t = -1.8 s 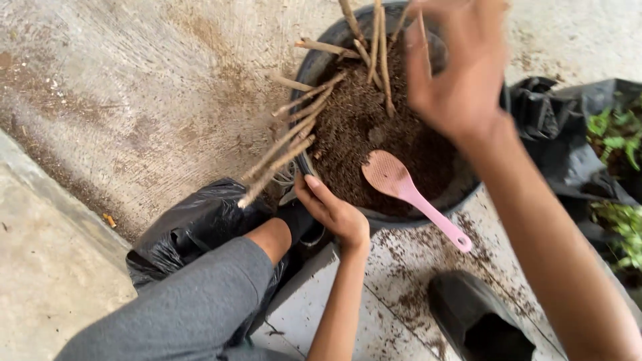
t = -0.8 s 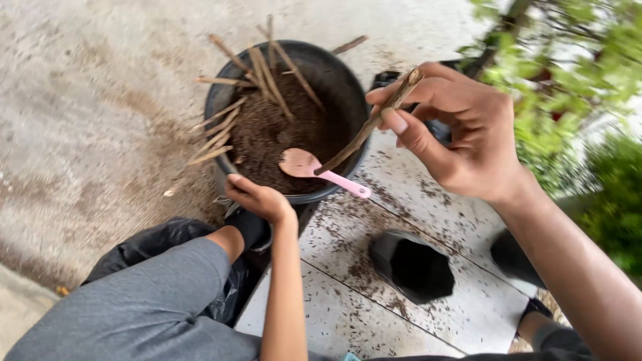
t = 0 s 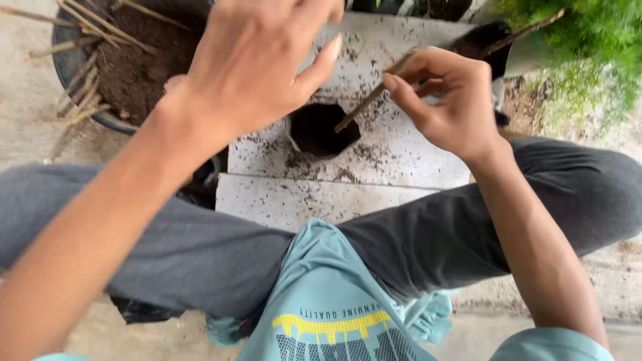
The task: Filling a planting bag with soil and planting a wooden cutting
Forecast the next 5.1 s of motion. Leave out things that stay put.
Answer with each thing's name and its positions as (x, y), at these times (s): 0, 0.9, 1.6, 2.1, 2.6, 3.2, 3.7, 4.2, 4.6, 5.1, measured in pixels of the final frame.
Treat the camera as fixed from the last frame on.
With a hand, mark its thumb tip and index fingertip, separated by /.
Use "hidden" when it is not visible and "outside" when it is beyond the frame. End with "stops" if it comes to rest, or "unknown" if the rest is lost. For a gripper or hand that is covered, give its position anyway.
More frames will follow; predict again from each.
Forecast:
wooden cutting: (375, 92) (355, 108) (339, 116) (337, 121) (338, 117) (329, 106) (325, 107) (334, 107) (326, 120) (324, 123)
left hand: (338, 38)/(324, 23) (298, 194)/(313, 151) (431, 195)/(439, 207) unknown
right hand: (384, 76)/(386, 83) (359, 112)/(354, 108) (339, 125)/(335, 119) (340, 119)/(337, 113) (341, 118)/(339, 112) (333, 100)/(330, 105) (328, 111)/(321, 107) (337, 113)/(334, 105) (328, 123)/(323, 121) (323, 127)/(325, 121)

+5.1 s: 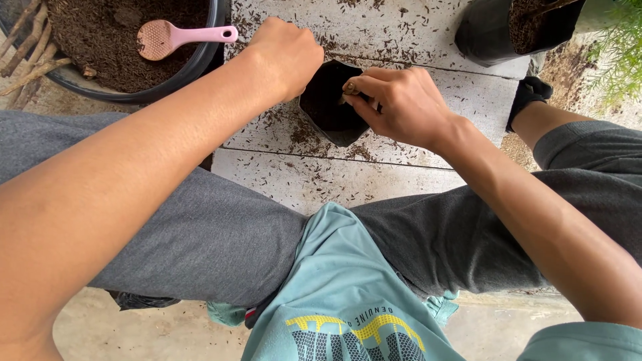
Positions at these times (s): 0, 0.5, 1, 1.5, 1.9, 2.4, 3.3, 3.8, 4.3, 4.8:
wooden cutting: (347, 92) (349, 93) (350, 93) (349, 92) (339, 99) (340, 101) stops
right hand: (346, 98)/(348, 89) (351, 97)/(352, 95) (344, 100)/(356, 98) (339, 97)/(356, 96) (338, 103)/(330, 96) (332, 101)/(367, 110) (341, 106)/(336, 101) (338, 107)/(344, 108) (340, 109)/(335, 104) (343, 109)/(341, 100)

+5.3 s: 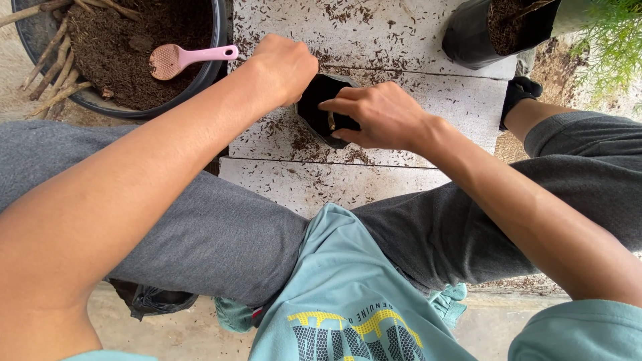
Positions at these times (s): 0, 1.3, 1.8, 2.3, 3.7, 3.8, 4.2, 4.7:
wooden cutting: (331, 121) (335, 103) stops
pink plastic scoop: (192, 57) (192, 57) (192, 57) (177, 57) (165, 5) outside (181, 49) (185, 58)
left hand: (294, 86)/(288, 83) (294, 89)/(280, 85) (222, 19)/(208, 23) (132, 73)/(112, 93) (116, 79)/(96, 52) stops
right hand: (332, 136)/(320, 105) (333, 119)/(330, 96) (372, 82)/(360, 51) (174, 56)/(184, 34) (154, 2)/(193, 0) outside (173, 47)/(195, 34) (170, 58)/(198, 47)

